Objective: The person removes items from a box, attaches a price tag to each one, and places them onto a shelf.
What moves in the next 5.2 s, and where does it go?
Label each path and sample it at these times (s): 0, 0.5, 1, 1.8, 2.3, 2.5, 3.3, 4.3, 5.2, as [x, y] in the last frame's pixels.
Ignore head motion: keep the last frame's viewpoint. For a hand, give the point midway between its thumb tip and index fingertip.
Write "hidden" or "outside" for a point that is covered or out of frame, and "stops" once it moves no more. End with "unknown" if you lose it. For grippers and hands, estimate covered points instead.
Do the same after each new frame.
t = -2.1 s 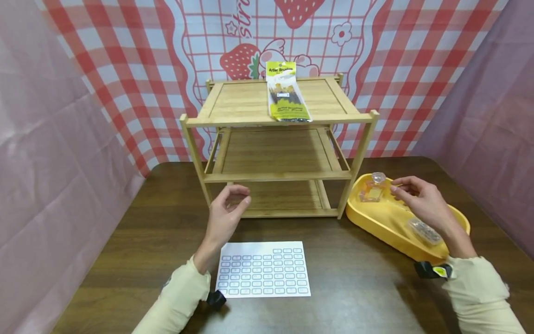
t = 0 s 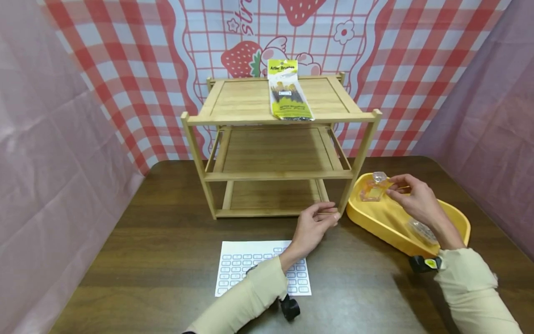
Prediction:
left hand: [341, 210] [346, 209] [354, 212] [360, 212] stops

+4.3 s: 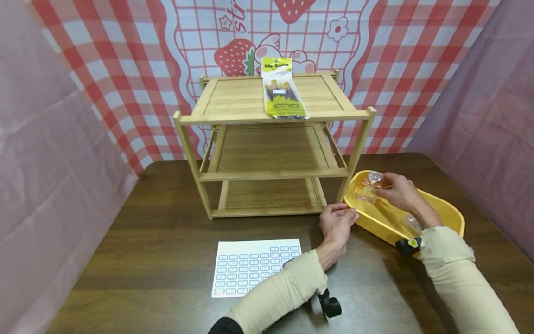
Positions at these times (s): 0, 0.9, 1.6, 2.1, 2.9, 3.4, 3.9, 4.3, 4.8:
pink glass perfume bottle: [370, 189] [374, 189] [378, 185] [383, 185] [372, 199] [354, 208] [341, 215] [334, 219] [328, 224]
left hand: [357, 207] [356, 207] [356, 207] [356, 208] [346, 206] [322, 204] [304, 205] [287, 209] [269, 211]
right hand: [379, 188] [384, 186] [388, 184] [393, 185] [385, 200] [366, 208] [350, 215] [342, 217] [337, 221]

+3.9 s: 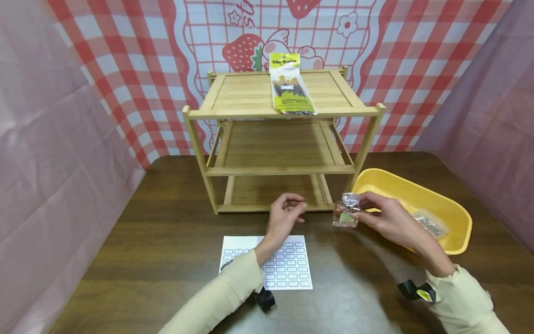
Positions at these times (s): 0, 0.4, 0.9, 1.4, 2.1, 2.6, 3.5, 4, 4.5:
pink glass perfume bottle: [346, 212] [339, 216] [334, 221] stops
left hand: [309, 202] [293, 205] [274, 207] [258, 210] [249, 211] [242, 213] [236, 228] [235, 231] [235, 235]
right hand: [356, 212] [348, 214] [342, 218] [340, 220] [339, 221] [344, 214] [325, 241] [310, 245] [308, 240]

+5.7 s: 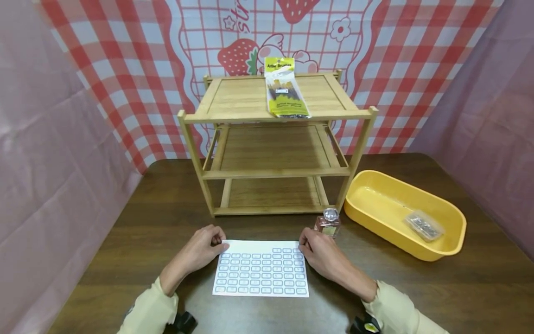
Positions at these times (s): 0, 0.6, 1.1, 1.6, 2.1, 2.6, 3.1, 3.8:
white sheet of price labels: [261, 268] [261, 268] [261, 268] [259, 263] [260, 260] [262, 252] [267, 244] [270, 242]
small blue-bordered price sticker: [276, 250] [276, 250] [276, 249] [274, 244] [276, 242] [279, 235] [283, 227] [279, 226]
left hand: [232, 243] [232, 244] [231, 244] [229, 239] [229, 235] [228, 227] [233, 218] [263, 217]
right hand: [305, 244] [304, 244] [304, 243] [303, 239] [304, 234] [308, 229] [314, 219] [310, 218]

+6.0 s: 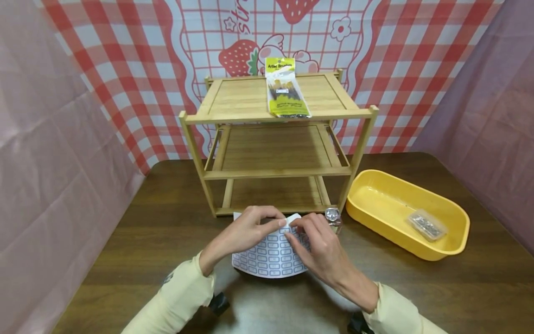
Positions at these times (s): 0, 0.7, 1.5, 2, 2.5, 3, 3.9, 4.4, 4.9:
small blue-bordered price sticker: [285, 230] [285, 232] [285, 233] [286, 233] [288, 233] [295, 223] [302, 226] [305, 226] [303, 234]
left hand: [291, 224] [292, 225] [291, 224] [291, 223] [293, 224] [293, 226] [285, 225] [262, 224] [248, 227]
right hand: [295, 230] [297, 230] [294, 233] [297, 232] [299, 231] [306, 223] [313, 225] [317, 225] [311, 234]

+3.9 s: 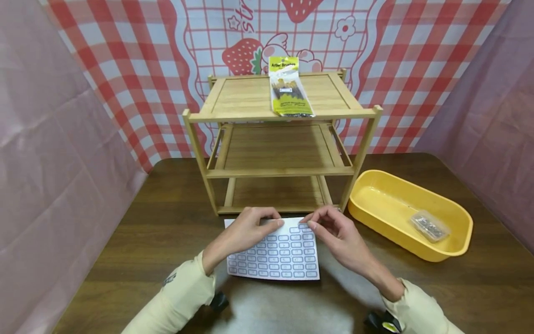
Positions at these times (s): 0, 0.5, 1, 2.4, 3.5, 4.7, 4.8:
white sheet of price labels: [274, 250] [276, 246] [269, 251] [264, 261] stops
small blue-bordered price sticker: [304, 225] [307, 226] [305, 233] [291, 244] [297, 236] [304, 233] [305, 233]
left hand: [287, 224] [264, 223] [250, 226] [242, 239] [287, 232] [303, 231] [305, 231]
right hand: [315, 225] [319, 225] [313, 234] [299, 246] [307, 232] [315, 231] [317, 231]

